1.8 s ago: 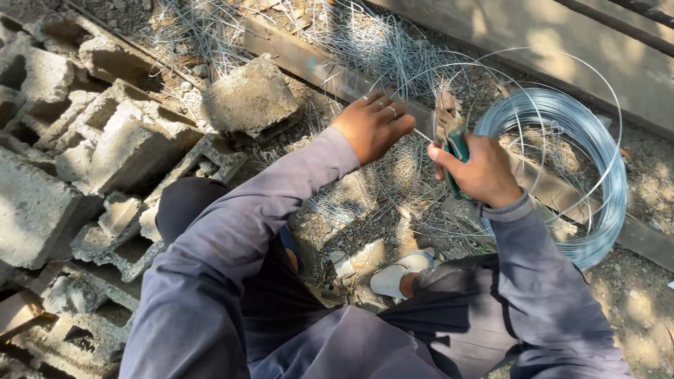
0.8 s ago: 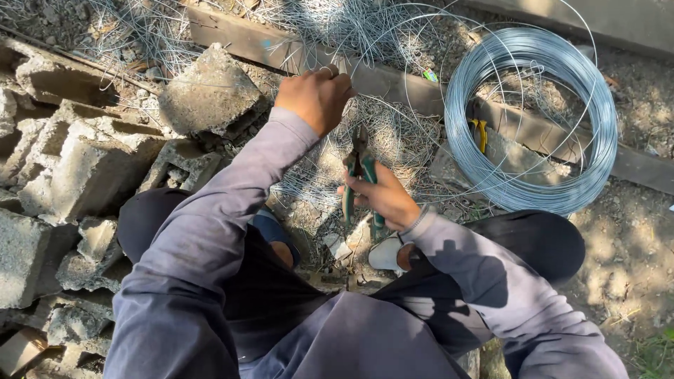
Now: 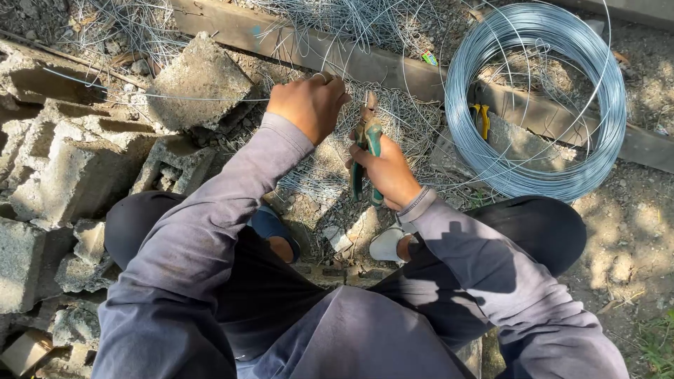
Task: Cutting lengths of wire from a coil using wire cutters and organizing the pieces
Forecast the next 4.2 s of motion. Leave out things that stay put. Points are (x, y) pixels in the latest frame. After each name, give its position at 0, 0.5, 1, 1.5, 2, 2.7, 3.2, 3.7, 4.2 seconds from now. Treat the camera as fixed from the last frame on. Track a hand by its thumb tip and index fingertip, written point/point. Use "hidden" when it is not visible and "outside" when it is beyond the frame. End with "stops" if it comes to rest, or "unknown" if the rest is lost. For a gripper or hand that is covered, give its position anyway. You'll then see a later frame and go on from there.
green-handled wire cutters: (369, 137) (367, 134) (369, 140) (360, 154) (359, 155) (377, 136) (371, 144) (366, 156) (361, 157)
length of silver wire: (211, 99) (210, 101) (271, 97) (219, 136) (218, 140) (284, 84) (267, 105) (230, 132) (227, 136)
left hand: (343, 95)/(334, 93) (341, 96)/(335, 96) (350, 112)/(349, 108) (338, 119)/(351, 117) (337, 123)/(350, 122) (357, 138)/(356, 137) (355, 120)/(354, 120) (342, 125)/(361, 127) (340, 126)/(357, 127)
right hand: (352, 147)/(351, 139) (350, 145)/(351, 138) (353, 151)/(353, 149) (344, 165)/(338, 159) (345, 173)/(342, 159) (354, 150)/(354, 155) (350, 159)/(354, 162) (348, 164)/(345, 167) (343, 163)/(343, 164)

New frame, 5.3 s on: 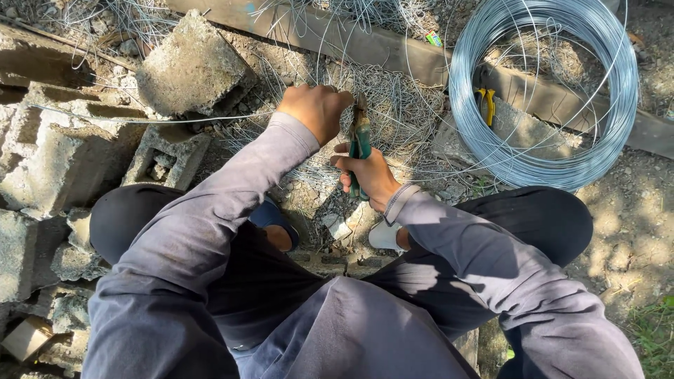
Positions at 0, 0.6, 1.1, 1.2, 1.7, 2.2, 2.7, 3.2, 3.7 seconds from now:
green-handled wire cutters: (360, 137) (357, 135) (357, 134) (357, 134) (351, 146) (352, 148) (353, 145) (353, 148) (365, 131)
length of silver wire: (205, 119) (199, 123) (195, 101) (196, 100) (197, 110) (211, 127) (208, 137) (218, 166) (253, 101)
left hand: (331, 109)/(343, 109) (331, 110)/(338, 115) (331, 105)/(342, 114) (331, 104)/(342, 114) (337, 108)/(343, 117) (335, 115)/(342, 123) (333, 116)/(346, 119) (336, 121)/(347, 121) (312, 122)/(310, 127)
right hand: (337, 160)/(336, 155) (338, 144)/(345, 163) (341, 141)/(345, 162) (340, 142)/(346, 163) (337, 155)/(335, 160) (335, 155)/(334, 156) (335, 153)/(336, 155) (338, 152)/(338, 156) (347, 137)/(348, 144)

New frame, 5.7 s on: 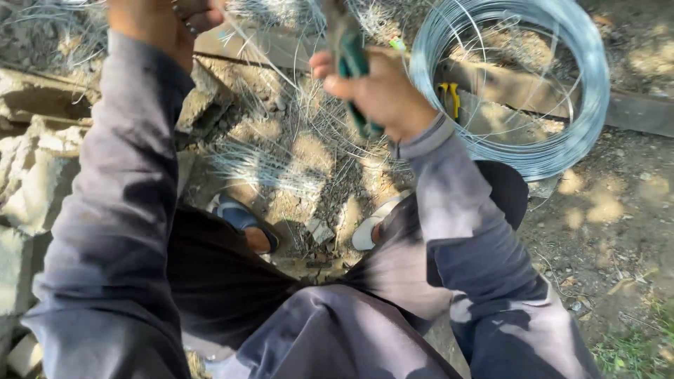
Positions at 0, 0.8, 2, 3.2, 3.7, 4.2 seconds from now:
green-handled wire cutters: (349, 53) (346, 114) (347, 87) (356, 89) (348, 101) (342, 97)
length of silver wire: (258, 51) hidden (175, 88) (235, 62) (205, 82) (199, 86)
left hand: outside (263, 83)/(238, 28) (262, 97)/(258, 104) (213, 54)/(203, 64) (317, 111)/(307, 107) (312, 106)/(294, 115)
right hand: (332, 83)/(321, 63) (339, 149)/(338, 147) (337, 104)/(357, 102) (349, 108)/(367, 109) (344, 121)/(356, 122) (340, 116)/(350, 115)

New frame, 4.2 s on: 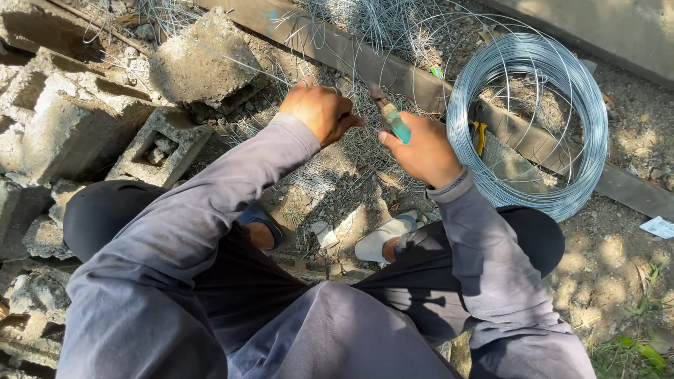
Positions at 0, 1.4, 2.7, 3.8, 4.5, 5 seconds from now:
green-handled wire cutters: (393, 119) (348, 168) stops
length of silver wire: (258, 71) (261, 57) hidden (308, 52) (313, 68) (338, 127)
left hand: (362, 120)/(340, 122) (331, 104)/(318, 96) (328, 81)/(314, 72) (304, 53)/(322, 67) (305, 61)/(322, 77) (338, 117)/(344, 126)
right hand: (386, 136)/(394, 137) (336, 170)/(328, 178) (340, 168)/(337, 175) (339, 169)/(335, 175) (338, 171)/(335, 176) (333, 168)/(337, 175)

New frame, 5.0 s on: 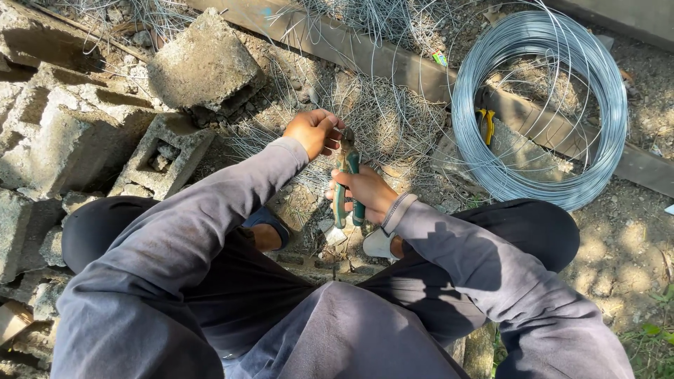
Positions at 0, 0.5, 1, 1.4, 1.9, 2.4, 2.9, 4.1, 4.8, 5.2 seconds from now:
green-handled wire cutters: (348, 168) (349, 169) (349, 166) (351, 168) (351, 166) (354, 168) (357, 168) (357, 162) (367, 132) (373, 129)
length of silver wire: (335, 128) (337, 128) (335, 132) (333, 135) (339, 136) (339, 137) (342, 137) (284, 98) (267, 161) hidden
left hand: (335, 118)/(342, 126) (335, 113)/(342, 120) (332, 108)/(342, 113) (327, 109)/(338, 113) (332, 111)/(344, 115) (335, 113)/(346, 116) (340, 113)/(350, 117) (320, 110)/(333, 115) (313, 178)/(323, 184) (301, 155)/(302, 160)
right hand: (332, 171)/(337, 178) (328, 169)/(332, 177) (333, 169)/(338, 168) (332, 176)/(329, 179) (336, 175)/(334, 175) (332, 176)/(334, 183) (332, 175)/(330, 183) (339, 162)/(347, 182) (346, 125)/(351, 146) (350, 121)/(355, 145)

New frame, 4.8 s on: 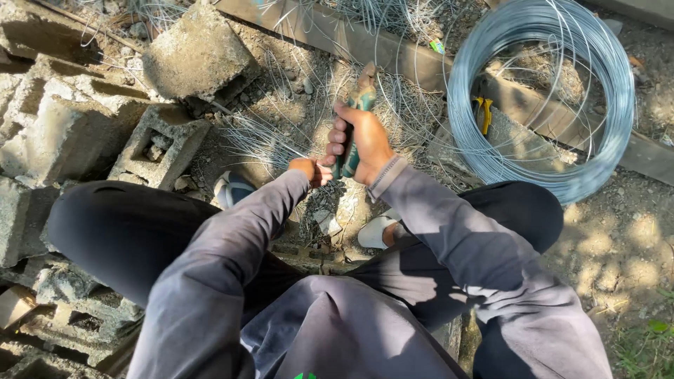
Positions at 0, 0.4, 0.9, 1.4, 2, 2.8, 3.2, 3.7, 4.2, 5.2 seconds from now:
green-handled wire cutters: (359, 108) (364, 104) (357, 110) (416, 114) (401, 123) (338, 196) (339, 153) (387, 157) (647, 70) (587, 54)
left hand: (312, 159)/(322, 164) (296, 135)/(299, 140) (528, 374)/outside (467, 344)/(472, 331) (484, 258)/(495, 238) (403, 134)/(397, 140) (368, 98)/(382, 93) (211, 68)/(213, 62) (319, 141)/(320, 147) (439, 165)/(443, 160)
right hand: (337, 102)/(343, 124) (339, 97)/(346, 122) (333, 102)/(346, 125) (390, 106)/(397, 127) (376, 116)/(389, 136) (338, 193)/(344, 193) (320, 153)/(322, 170) (369, 166)/(372, 175) (630, 27)/(620, 39) (565, 65)/(571, 47)

